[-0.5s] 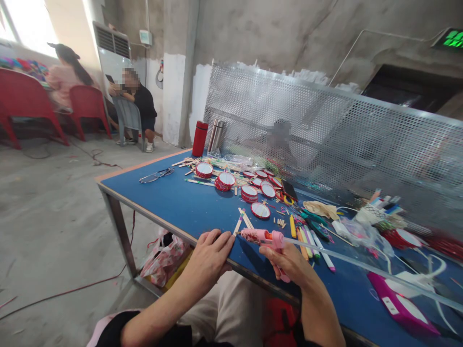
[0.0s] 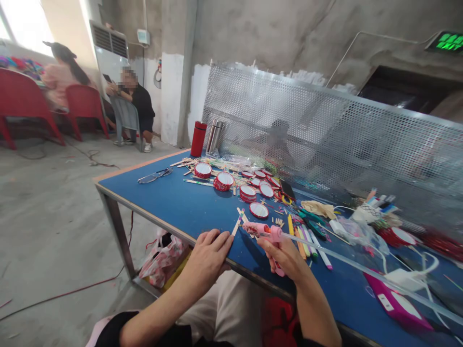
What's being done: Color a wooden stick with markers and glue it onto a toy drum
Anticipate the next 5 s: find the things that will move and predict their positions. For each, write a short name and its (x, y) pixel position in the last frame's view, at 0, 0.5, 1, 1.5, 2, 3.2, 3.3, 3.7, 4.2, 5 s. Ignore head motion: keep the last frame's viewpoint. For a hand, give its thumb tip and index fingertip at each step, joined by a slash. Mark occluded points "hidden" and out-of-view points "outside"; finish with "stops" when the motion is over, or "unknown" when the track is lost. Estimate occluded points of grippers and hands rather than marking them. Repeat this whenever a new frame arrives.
pink hot glue gun: (269, 235) (267, 237) (279, 231) (305, 238) (345, 264) hidden hidden hidden hidden (337, 243)
left hand: (231, 261)/(235, 238) (232, 261)/(235, 238) (231, 261)/(237, 239) (230, 262)/(234, 242) (227, 257)/(231, 241) (229, 258)/(231, 241) (229, 257)/(231, 241) (227, 239)/(230, 242) (233, 213)/(228, 225) (232, 215)/(229, 222)
right hand: (258, 238)/(265, 255) (256, 243)/(267, 261) (270, 232)/(268, 251) (289, 240)/(290, 250) outside unknown

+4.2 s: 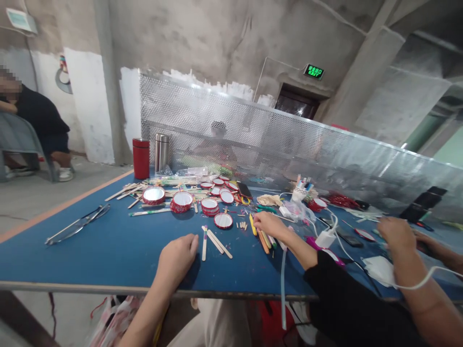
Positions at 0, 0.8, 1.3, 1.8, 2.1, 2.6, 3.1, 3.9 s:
right hand: (259, 225)/(257, 228) (247, 214)/(249, 217) (217, 244)/(226, 245) (232, 233)/(237, 236) (254, 209)/(254, 214) (231, 206)/(232, 208) (230, 203)/(229, 202) (214, 201)/(217, 198)

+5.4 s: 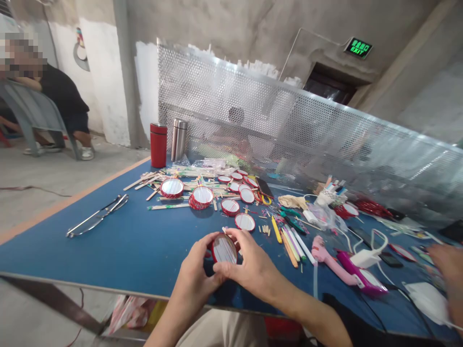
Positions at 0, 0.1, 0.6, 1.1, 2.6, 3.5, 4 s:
red and white toy drum: (224, 251) (226, 254) (231, 269) (236, 276) (227, 260) stops
left hand: (221, 265)/(218, 236) (226, 270)/(220, 238) (236, 295)/(230, 249) (239, 308)/(236, 254) (216, 271)/(223, 247) stops
right hand: (215, 268)/(224, 232) (224, 276)/(230, 237) (233, 293)/(243, 252) (235, 297)/(240, 258) (231, 278)/(231, 247) (228, 275)/(230, 246) (229, 274)/(230, 247)

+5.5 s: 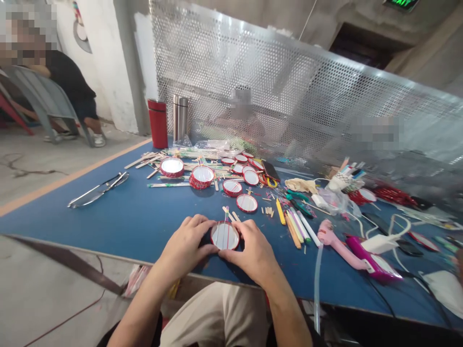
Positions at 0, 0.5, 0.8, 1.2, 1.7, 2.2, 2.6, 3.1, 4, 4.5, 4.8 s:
left hand: (213, 245)/(218, 224) (213, 244)/(218, 225) (212, 244)/(219, 224) (214, 244)/(220, 224) (211, 243)/(220, 224) (211, 243)/(222, 224) (217, 244)/(222, 224) (220, 244)/(224, 222) (219, 243)/(223, 222) (219, 242)/(224, 223) (218, 243)/(227, 223)

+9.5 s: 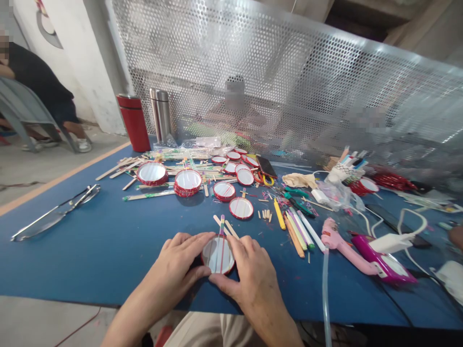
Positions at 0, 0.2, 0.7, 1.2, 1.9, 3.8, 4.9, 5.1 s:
left hand: (206, 262)/(217, 235) (206, 262)/(218, 236) (207, 263)/(217, 236) (208, 264)/(218, 239) (213, 276)/(217, 236) (208, 270)/(215, 234) (210, 273)/(214, 234) (213, 274)/(215, 235)
right hand: (211, 275)/(226, 238) (211, 275)/(226, 238) (211, 273)/(226, 238) (209, 277)/(228, 235) (262, 257)/(265, 270) unknown

